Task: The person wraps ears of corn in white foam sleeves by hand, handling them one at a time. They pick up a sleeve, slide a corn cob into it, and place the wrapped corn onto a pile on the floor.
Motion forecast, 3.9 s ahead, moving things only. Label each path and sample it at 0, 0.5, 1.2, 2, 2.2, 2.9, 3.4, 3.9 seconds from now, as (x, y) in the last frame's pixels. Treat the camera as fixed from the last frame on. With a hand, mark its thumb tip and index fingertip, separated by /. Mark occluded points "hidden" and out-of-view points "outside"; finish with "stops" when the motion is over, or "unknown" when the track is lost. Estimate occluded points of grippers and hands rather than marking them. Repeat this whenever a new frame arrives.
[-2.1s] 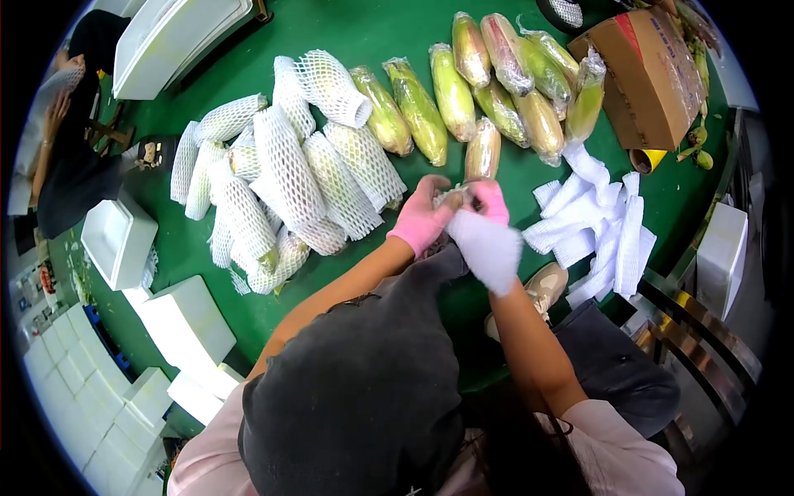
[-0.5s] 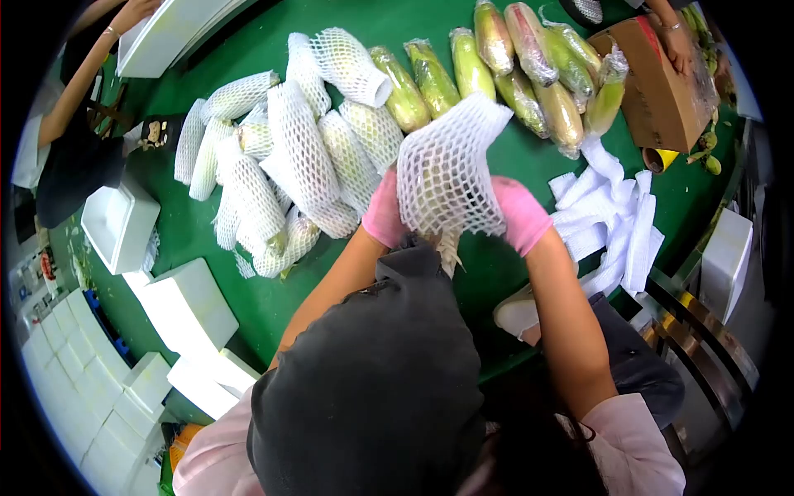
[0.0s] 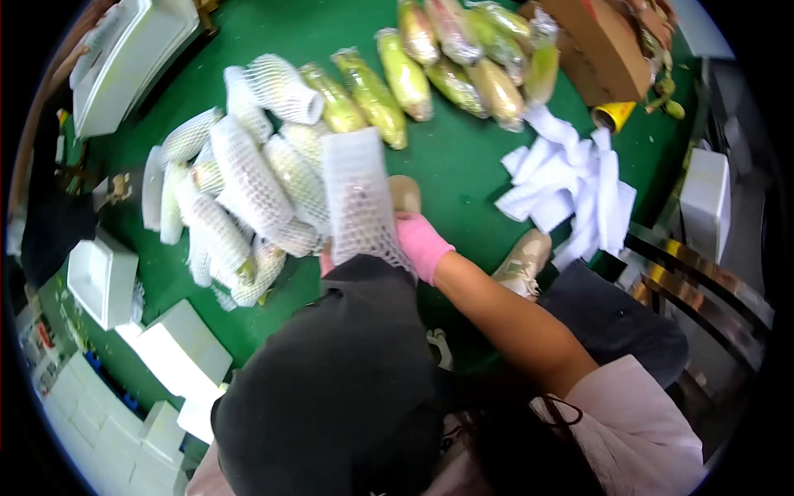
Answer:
white foam net sleeve: (361, 198) (197, 187) (209, 190) stops
plastic-wrapped corn cob: (363, 217) (200, 199) (213, 200) stops
white foam net sleeve: hidden hidden (399, 214) (365, 129) (353, 157) (393, 164) (313, 165) (275, 113)
plastic-wrapped corn cob: (371, 97) (371, 97) (371, 97) (378, 107) (379, 144) (387, 193) (313, 188) (283, 133)
left hand: (336, 230)/(360, 213) (217, 233)/(214, 221) (339, 148)/(360, 100) (352, 147)/(350, 134) (331, 147)/(329, 145) (372, 190)/(387, 168) (276, 197)/(303, 173) (289, 169)/(287, 160)
right hand: (390, 216)/(382, 221) (509, 218)/(489, 187) (383, 148)/(371, 142) (357, 100)/(374, 80) (368, 139)/(380, 108) (418, 174)/(406, 176) (410, 225)/(410, 205) (539, 181)/(529, 160)

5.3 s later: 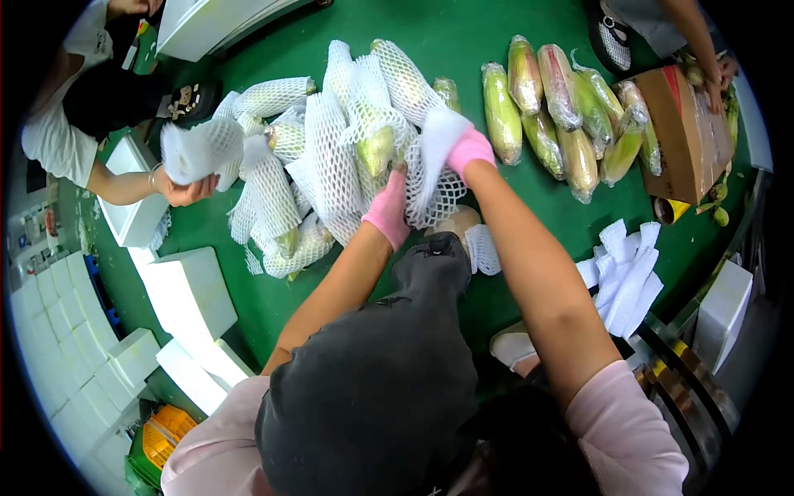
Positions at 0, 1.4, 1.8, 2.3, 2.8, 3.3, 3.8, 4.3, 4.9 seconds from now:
white foam net sleeve: (434, 167) (426, 215) (260, 138) (288, 147) stops
plastic-wrapped corn cob: (447, 99) (425, 228) (260, 148) (288, 156) stops
white foam net sleeve: (484, 249) (484, 249) (472, 244) (499, 254) (501, 225) (479, 146) (489, 180) (501, 198) (470, 206)
plastic-wrapped corn cob: (501, 114) (501, 114) (501, 114) (501, 114) (501, 114) (501, 114) (501, 114) (472, 240) (456, 238)
left hand: (410, 169)/(422, 173) (394, 270)/(410, 235) (265, 176)/(253, 163) (490, 180)/(494, 109) (484, 154)/(499, 161) (437, 121)/(445, 125) (448, 150)/(433, 120) (473, 218)/(489, 216) (449, 203)/(477, 194)
right hand: (449, 135)/(460, 135) (465, 251)/(470, 231) (484, 215)/(484, 204) (506, 177)/(481, 160) (505, 170)/(508, 161) (509, 150)/(514, 145) (498, 185)/(490, 169) (552, 171)/(545, 163) (515, 202)/(489, 195)

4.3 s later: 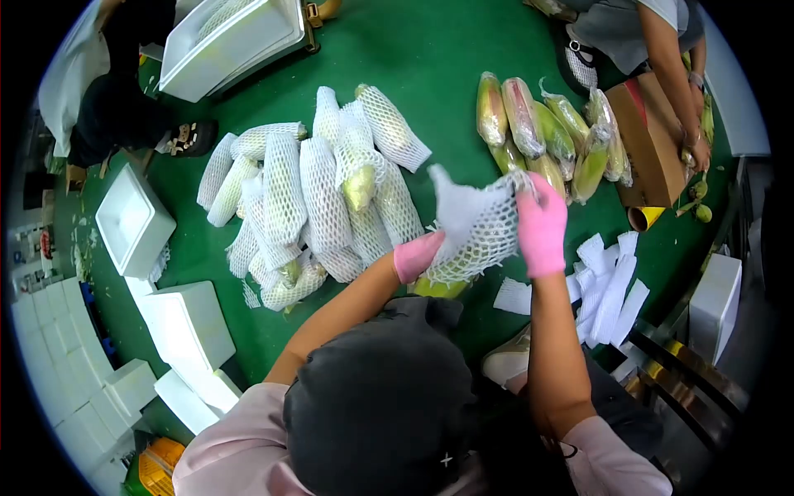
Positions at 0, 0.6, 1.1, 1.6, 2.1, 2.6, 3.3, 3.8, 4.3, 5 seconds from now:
white foam net sleeve: (474, 226) (448, 235) (451, 241) (430, 225) (268, 121) (266, 129) stops
plastic-wrapped corn cob: (453, 267) (432, 265) (442, 266) (427, 247) (258, 131) (260, 139) stops
white foam net sleeve: hidden hidden hidden hidden (530, 297) (482, 300) (490, 159) (509, 162) (469, 228) (421, 226)
plastic-wrapped corn cob: hidden hidden hidden hidden (544, 124) (544, 124) (544, 124) (539, 114) (456, 265) (418, 242)
white foam net sleeve: hidden hidden hidden hidden hidden (513, 365) (476, 366) stops
left hand: (451, 246)/(466, 243) (427, 233)/(452, 224) (413, 241)/(443, 242) (387, 249)/(407, 248) (249, 144)/(243, 141) (468, 250)/(475, 194) (462, 141)/(483, 146) (482, 143)/(475, 130) (454, 267)/(470, 218) (392, 239)/(421, 246)
right hand: (516, 196)/(510, 190) (487, 228)/(462, 224) (453, 262)/(446, 258) (457, 288)/(456, 264) (568, 281)/(567, 273) (478, 245)/(468, 226) (525, 134)/(528, 123) (537, 154)/(557, 137) (513, 191)/(513, 193) (455, 263)/(480, 240)

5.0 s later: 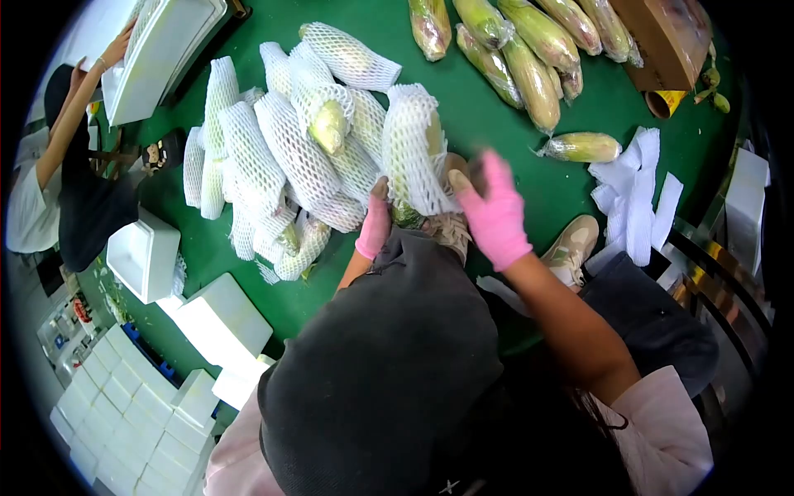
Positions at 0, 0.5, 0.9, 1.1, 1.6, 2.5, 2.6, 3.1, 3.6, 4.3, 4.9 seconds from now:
white foam net sleeve: (416, 149) (424, 165) (332, 150) (244, 142) (295, 140) stops
plastic-wrapped corn cob: (414, 167) (419, 178) (331, 150) (244, 148) (296, 141) stops
white foam net sleeve: (502, 294) (502, 294) (502, 294) (514, 294) (478, 211) outside outside (447, 72) (483, 41) (445, 41) (450, 57)
plastic-wrapped corn cob: (429, 25) (429, 25) (429, 25) (429, 25) (429, 25) (429, 25) (429, 25) (450, 51) (448, 56) (450, 56) (454, 67)
left hand: (376, 173)/(415, 172) (380, 169)/(424, 159) (275, 190)/(303, 164) (251, 187)/(230, 176) (463, 181)/(471, 105) (390, 6)/(395, 5) (391, 16)/(389, 15) (442, 47)/(430, 27) (422, 30)/(427, 32) (407, 27)/(419, 34) (414, 42)/(425, 54)
right hand: (456, 183)/(480, 150) (431, 215)/(404, 205) (515, 181)/(513, 166) (493, 282)/(505, 255) (482, 134)/(463, 134) outside outside (456, 41)/(457, 25) (474, 48)/(488, 29) (483, 49)/(478, 38) (470, 62)/(461, 55)

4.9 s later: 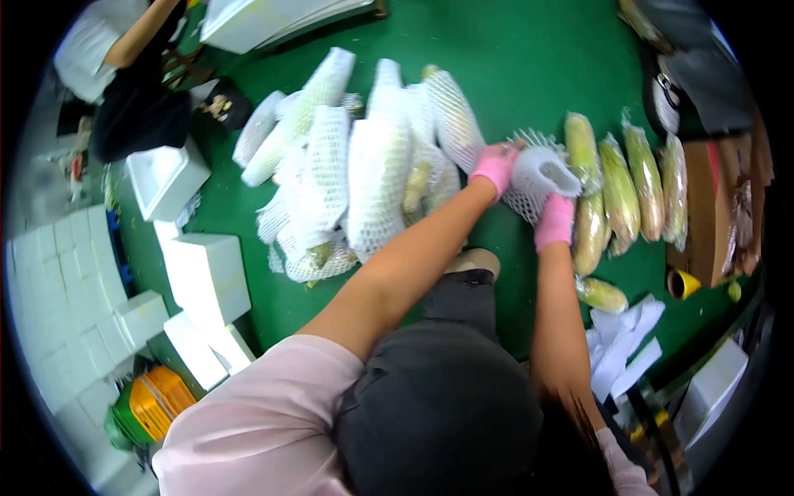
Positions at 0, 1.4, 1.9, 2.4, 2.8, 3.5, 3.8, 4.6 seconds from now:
white foam net sleeve: (540, 177) (457, 124) stops
plastic-wrapped corn cob: (536, 184) (454, 117) stops
white foam net sleeve: hidden (609, 393) (604, 387) (586, 316) (588, 291) (540, 266) (493, 79) (488, 96)
plastic-wrapped corn cob: (600, 295) (600, 295) (600, 295) (600, 295) (591, 296) (545, 279) (489, 71) (487, 91)
white foam net sleeve: hidden hidden hidden hidden hidden hidden (621, 351) (614, 266)
left hand: (516, 141)/(517, 154) (483, 57)/(505, 31) (634, 393)/(677, 349) (626, 295)/(623, 286) (575, 277)/(570, 269) (570, 298)/(576, 277) (457, 29)/(455, 18) (630, 207)/(624, 184)
right hand: (551, 187)/(546, 175) (587, 402)/(601, 400) (654, 358)/(650, 339) (606, 325)/(606, 313) (633, 302)/(632, 298) (599, 300)/(594, 290) (617, 344)/(617, 341) (633, 216)/(624, 203)

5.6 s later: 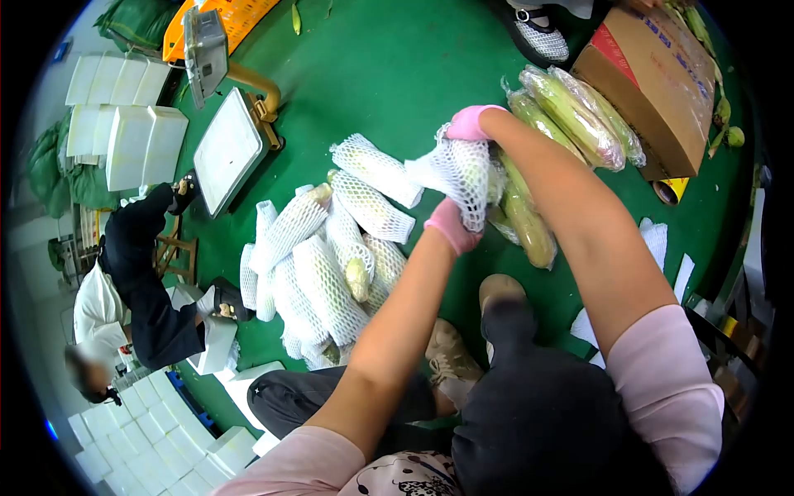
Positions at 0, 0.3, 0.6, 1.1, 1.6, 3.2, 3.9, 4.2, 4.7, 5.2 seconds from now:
white foam net sleeve: (453, 174) (430, 239) (512, 280) (529, 286) (427, 245) (465, 254) stops
plastic-wrapped corn cob: (469, 174) (465, 233) (527, 302) (520, 305) (427, 256) (468, 268) stops
white foam net sleeve: hidden hidden hidden hidden (636, 263) (535, 280) (506, 321) (511, 323) (429, 231) (434, 268)
plastic-wrapped corn cob: (531, 229) (531, 229) (531, 229) (531, 229) (531, 229) (531, 229) (534, 311) (503, 344) (427, 238) (434, 273)
white foam net sleeve: hidden hidden hidden (667, 288) (660, 270) (573, 204) stops
white foam net sleeve: hidden hidden hidden hidden hidden hidden hidden hidden (595, 325) (551, 312)
left hand: (464, 187)/(476, 183) (467, 219)/(494, 207) (498, 289)/(533, 292) (482, 288)/(525, 270) (407, 283)/(390, 275) (516, 269)/(521, 244) (518, 286)/(533, 267) (474, 285)/(496, 278) (430, 231)/(423, 204) (547, 262)/(533, 221)
right hand: (448, 136)/(455, 132) (450, 201)/(450, 186) (546, 239)/(540, 236) (565, 328)/(551, 316) (625, 256)/(639, 246) (565, 268)/(562, 264) (565, 311)/(568, 295) (549, 274)/(551, 265) (605, 303)/(607, 292) (538, 260)/(527, 245)

